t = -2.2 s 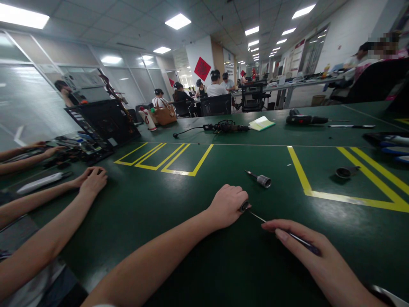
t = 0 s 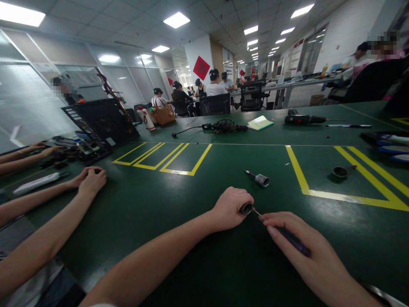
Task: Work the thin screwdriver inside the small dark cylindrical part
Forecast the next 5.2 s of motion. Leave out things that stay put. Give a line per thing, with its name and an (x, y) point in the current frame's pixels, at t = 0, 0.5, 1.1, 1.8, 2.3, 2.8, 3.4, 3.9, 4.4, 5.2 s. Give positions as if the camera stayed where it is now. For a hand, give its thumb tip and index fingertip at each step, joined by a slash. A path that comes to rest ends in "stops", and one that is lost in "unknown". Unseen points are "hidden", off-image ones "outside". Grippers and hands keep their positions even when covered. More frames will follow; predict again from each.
thin screwdriver with purple handle: (281, 231) (280, 235) (283, 221) (287, 229) (279, 219) (279, 221) (284, 228) (276, 216) (276, 215) (279, 215)
dark cylindrical part with tapered end: (246, 208) (246, 207) (246, 207) (248, 211) (248, 210) (249, 214) (248, 212) (246, 207) (246, 206) (240, 199)
left hand: (251, 210)/(250, 209) (255, 212)/(250, 209) (255, 213)/(251, 209) (255, 215)/(251, 212) (256, 217)/(252, 214) (256, 218)/(252, 214) (254, 215)/(252, 213) (256, 214)/(250, 210) (254, 210)/(250, 207) (246, 202)/(245, 200)
right hand: (271, 229)/(262, 227) (270, 234)/(260, 230) (275, 217)/(266, 219) (276, 230)/(266, 227) (280, 213)/(271, 217) (276, 217)/(269, 221) (271, 225)/(266, 226) (279, 211)/(271, 213) (280, 209)/(272, 212) (282, 208)/(278, 211)

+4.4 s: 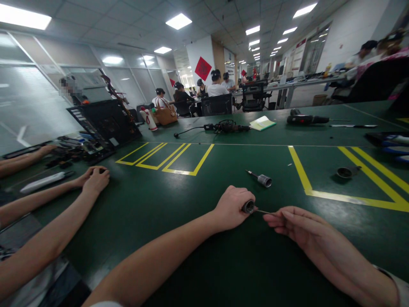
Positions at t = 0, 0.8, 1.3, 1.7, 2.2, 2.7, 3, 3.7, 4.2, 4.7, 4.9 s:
thin screwdriver with purple handle: (279, 215) (283, 215) (284, 213) (285, 212) (284, 213) (286, 233) (280, 236) (284, 221) (280, 218) (288, 227) (280, 219)
dark cylindrical part with tapered end: (249, 206) (243, 199) (244, 200) (241, 196) (242, 198) (248, 208) (247, 210) (246, 206) (247, 210) (249, 212) (247, 209)
left hand: (257, 210)/(252, 207) (248, 203)/(247, 200) (251, 205)/(248, 201) (245, 202)/(248, 197) (247, 203)/(247, 196) (254, 211)/(253, 207) (250, 212)/(252, 209) (249, 208)/(251, 207) (250, 212)/(252, 212) stops
right hand: (283, 210)/(275, 212) (285, 208)/(282, 211) (289, 208)/(285, 210) (288, 206)/(284, 209) (290, 210)/(282, 212) (276, 234)/(267, 231) (272, 238)/(261, 233) (277, 217)/(269, 218) (279, 212)/(271, 215) (274, 224)/(269, 227) (281, 215)/(271, 218)

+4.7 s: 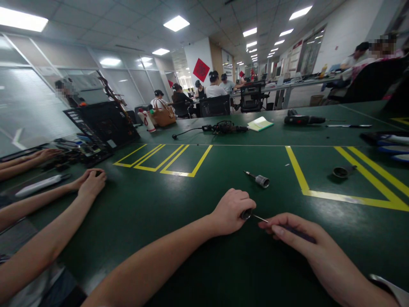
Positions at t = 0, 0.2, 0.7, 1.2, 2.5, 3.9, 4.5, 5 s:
thin screwdriver with purple handle: (284, 228) (277, 220) (277, 218) (278, 217) (247, 196) (348, 189) (274, 212) (270, 221)
dark cylindrical part with tapered end: (247, 213) (245, 210) (243, 207) (242, 203) (230, 195) (317, 207) stops
dark cylindrical part with metal shaft: (260, 181) (260, 181) (260, 181) (260, 181) (260, 181) hidden (237, 202) (239, 202)
left hand: (247, 213)/(251, 214) (247, 212)/(250, 212) (244, 208)/(247, 207) (240, 203)/(245, 202) (245, 199)/(236, 192) (280, 194)/(276, 175) (249, 216)/(245, 197) (252, 212)/(246, 202)
right hand: (271, 225)/(266, 228) (277, 216)/(268, 219) (280, 211)/(274, 214) (279, 213)/(274, 216) (249, 210)/(243, 211) (334, 196)/(330, 194) (270, 208)/(265, 219) (259, 220)/(253, 226)

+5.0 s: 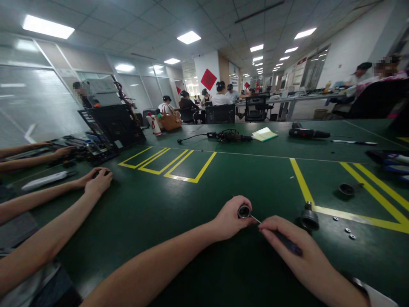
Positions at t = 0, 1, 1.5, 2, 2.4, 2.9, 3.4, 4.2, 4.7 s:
thin screwdriver with purple handle: (276, 235) (280, 196) (360, 220) (345, 209) (280, 231) (280, 231) (279, 244) (275, 223) (277, 222)
dark cylindrical part with tapered end: (310, 218) (337, 216) (347, 215) (343, 224) (342, 215) stops
left hand: (256, 223)/(251, 212) (245, 211)/(244, 204) (247, 214)/(246, 203) (250, 216)/(248, 206) (252, 217)/(245, 213) (255, 222)/(248, 221) (254, 221)/(248, 221) (251, 218)/(248, 219) (246, 214)/(246, 214)
right hand: (265, 232)/(259, 238) (282, 208)/(272, 206) (347, 227)/(336, 222) (330, 226)/(317, 216) (269, 225)/(269, 234) (268, 226)/(266, 237) (268, 239)/(264, 247) (271, 215)/(271, 222) (276, 213)/(276, 222)

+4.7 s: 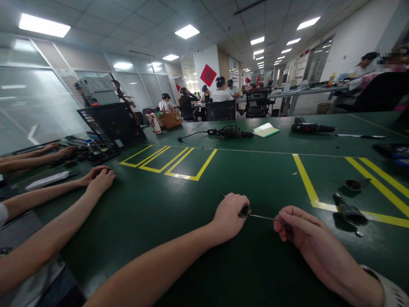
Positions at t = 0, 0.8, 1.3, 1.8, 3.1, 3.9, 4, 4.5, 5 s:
thin screwdriver with purple handle: (280, 221) (281, 199) (247, 195) (281, 227) (276, 212) (280, 206) (280, 209) (284, 205) (276, 232)
dark cylindrical part with metal shaft: (244, 211) (236, 200) (231, 197) (236, 200) (245, 210) (246, 212) (246, 211) (246, 209) (245, 208)
left hand: (248, 212)/(248, 212) (243, 201)/(239, 199) (235, 198)/(233, 193) (247, 206)/(241, 198) (252, 214)/(249, 212) (249, 213)/(250, 213) (249, 213)/(250, 214) (255, 215)/(251, 208) (255, 214)/(249, 209)
right hand: (279, 212)/(279, 221) (276, 201)/(271, 202) (249, 216)/(244, 213) (277, 238)/(264, 220) (265, 208)/(259, 218) (276, 195)/(274, 207) (276, 195)/(275, 209) (282, 197)/(275, 208) (274, 242)/(259, 247)

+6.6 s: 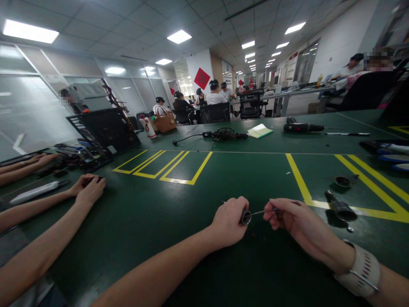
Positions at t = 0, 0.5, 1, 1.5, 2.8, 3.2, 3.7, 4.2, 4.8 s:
thin screwdriver with purple handle: (273, 210) (278, 212) (283, 210) (285, 217) (302, 210) (296, 213) (306, 251) (342, 260) (338, 280)
dark cylindrical part with metal shaft: (245, 217) (247, 219) (242, 210) (242, 212) (289, 291) (294, 302) (285, 306) (283, 292) (281, 301)
left hand: (247, 220)/(247, 213) (245, 222)/(248, 216) (247, 215)/(245, 204) (246, 220)/(249, 205) outside/(306, 291) outside outside/(296, 302) (279, 306)/(289, 287) outside/(282, 276)
right hand: (271, 199)/(266, 209) (273, 197)/(274, 211) (275, 195)/(280, 212) (269, 207)/(277, 224) (285, 190)/(301, 207) (279, 192)/(295, 211) (285, 231)/(298, 258) (321, 237)/(327, 261) (308, 265)/(325, 301)

